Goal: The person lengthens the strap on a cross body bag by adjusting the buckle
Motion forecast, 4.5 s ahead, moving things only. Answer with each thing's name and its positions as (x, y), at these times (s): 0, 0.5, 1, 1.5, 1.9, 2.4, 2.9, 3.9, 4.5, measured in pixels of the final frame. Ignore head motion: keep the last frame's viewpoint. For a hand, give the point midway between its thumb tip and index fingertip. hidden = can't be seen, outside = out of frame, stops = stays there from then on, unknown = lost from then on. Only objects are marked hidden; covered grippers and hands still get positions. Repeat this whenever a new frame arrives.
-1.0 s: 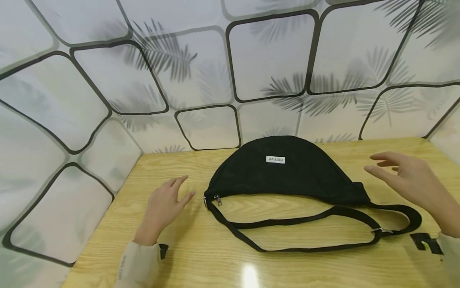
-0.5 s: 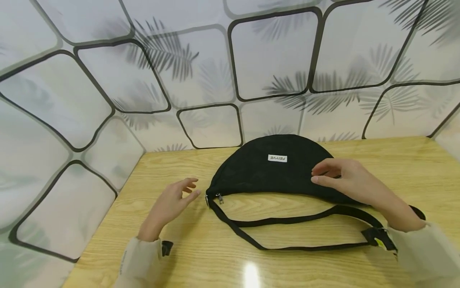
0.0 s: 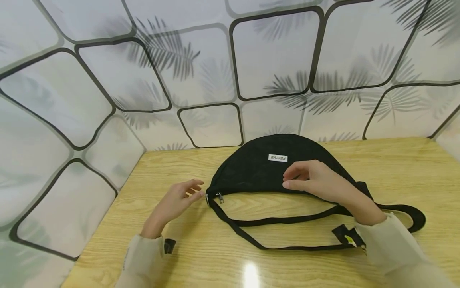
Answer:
left hand: (205, 187) (208, 190) (209, 193) (211, 193) (212, 193) (214, 191) (216, 192) (216, 195) (216, 188)
right hand: (283, 181) (258, 187) (235, 192) (221, 206) (227, 213) (247, 211) (250, 202) (254, 204) (225, 188)

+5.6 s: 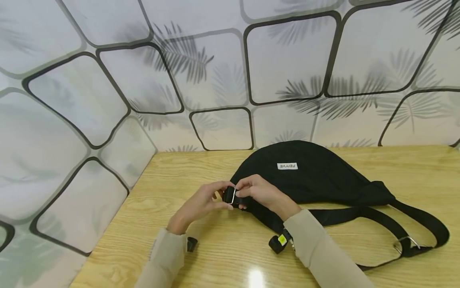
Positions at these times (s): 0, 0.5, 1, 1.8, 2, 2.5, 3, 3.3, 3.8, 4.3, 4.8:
right hand: (235, 195) (242, 201) (237, 200) (237, 197) (244, 198) (242, 197) (239, 194) (238, 191) (231, 190) (231, 192) (236, 191)

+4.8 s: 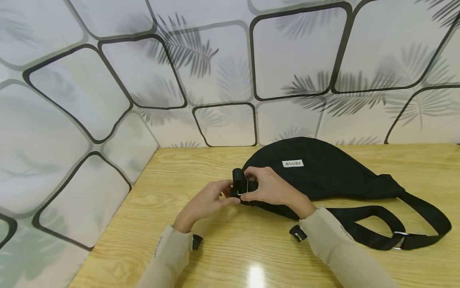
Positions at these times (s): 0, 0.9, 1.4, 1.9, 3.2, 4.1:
left hand: (241, 193) (235, 192) (234, 191) (243, 186) (271, 188) (275, 186)
right hand: (240, 189) (264, 186) (274, 189) (272, 190) (281, 186) (288, 189)

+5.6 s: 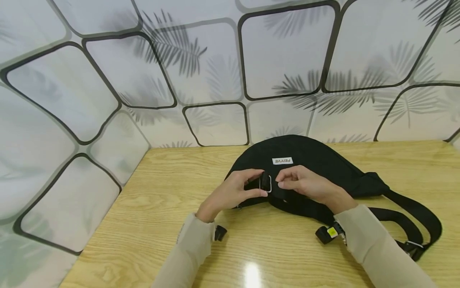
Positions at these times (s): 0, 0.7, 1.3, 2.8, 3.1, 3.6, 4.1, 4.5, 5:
left hand: (267, 183) (268, 185) (269, 192) (269, 194) (267, 195) (264, 186) (265, 186) (263, 184) (260, 184)
right hand: (277, 187) (281, 191) (274, 188) (275, 188) (274, 186) (270, 176) (266, 179) (267, 180) (277, 180)

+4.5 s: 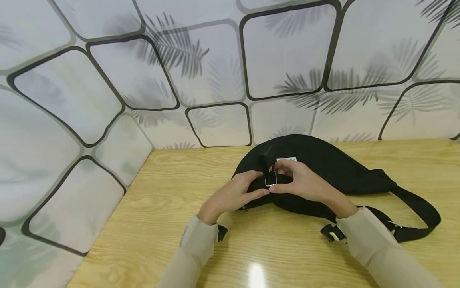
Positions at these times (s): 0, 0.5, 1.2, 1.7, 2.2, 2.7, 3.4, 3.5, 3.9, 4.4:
left hand: (267, 184) (264, 184) (260, 186) (257, 184) (252, 183) (246, 186) (260, 181) (266, 181) (290, 182) (308, 192)
right hand: (270, 179) (280, 179) (294, 183) (304, 181) (313, 179) (317, 182) (314, 183) stops

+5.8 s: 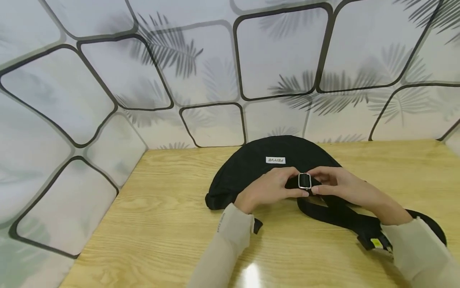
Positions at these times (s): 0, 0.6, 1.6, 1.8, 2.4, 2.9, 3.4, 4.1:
left hand: (304, 188) (307, 177) (308, 175) (306, 175) (305, 180) (301, 174) (307, 180) (306, 186)

